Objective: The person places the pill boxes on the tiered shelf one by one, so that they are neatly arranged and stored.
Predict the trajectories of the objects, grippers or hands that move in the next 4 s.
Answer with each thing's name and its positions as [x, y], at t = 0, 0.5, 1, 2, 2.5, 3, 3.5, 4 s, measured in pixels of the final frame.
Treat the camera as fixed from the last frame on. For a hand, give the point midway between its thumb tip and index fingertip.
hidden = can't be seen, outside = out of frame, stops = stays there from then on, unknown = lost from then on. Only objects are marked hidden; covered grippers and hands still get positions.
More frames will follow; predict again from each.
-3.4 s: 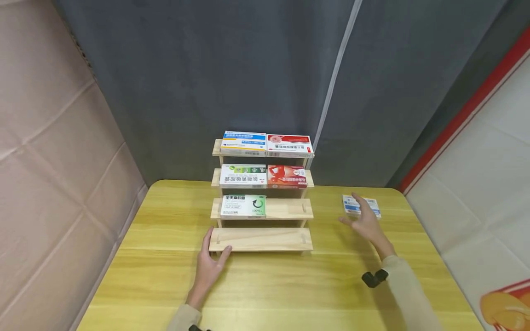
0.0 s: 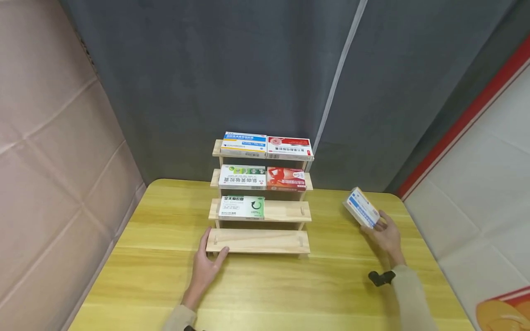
white and blue pill box: [363, 209] [363, 198] [359, 191] [337, 190] [318, 200] [299, 212] [291, 211] [288, 209]
right hand: [374, 220] [374, 211] [370, 206] [353, 203] [336, 210] [317, 218] [308, 216] [303, 213]

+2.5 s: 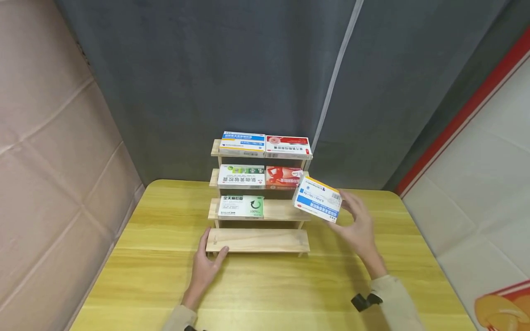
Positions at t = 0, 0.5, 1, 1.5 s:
white and blue pill box: [317, 199] [299, 211] [291, 210] [287, 208]
right hand: [335, 208] [317, 217] [307, 215] [302, 211]

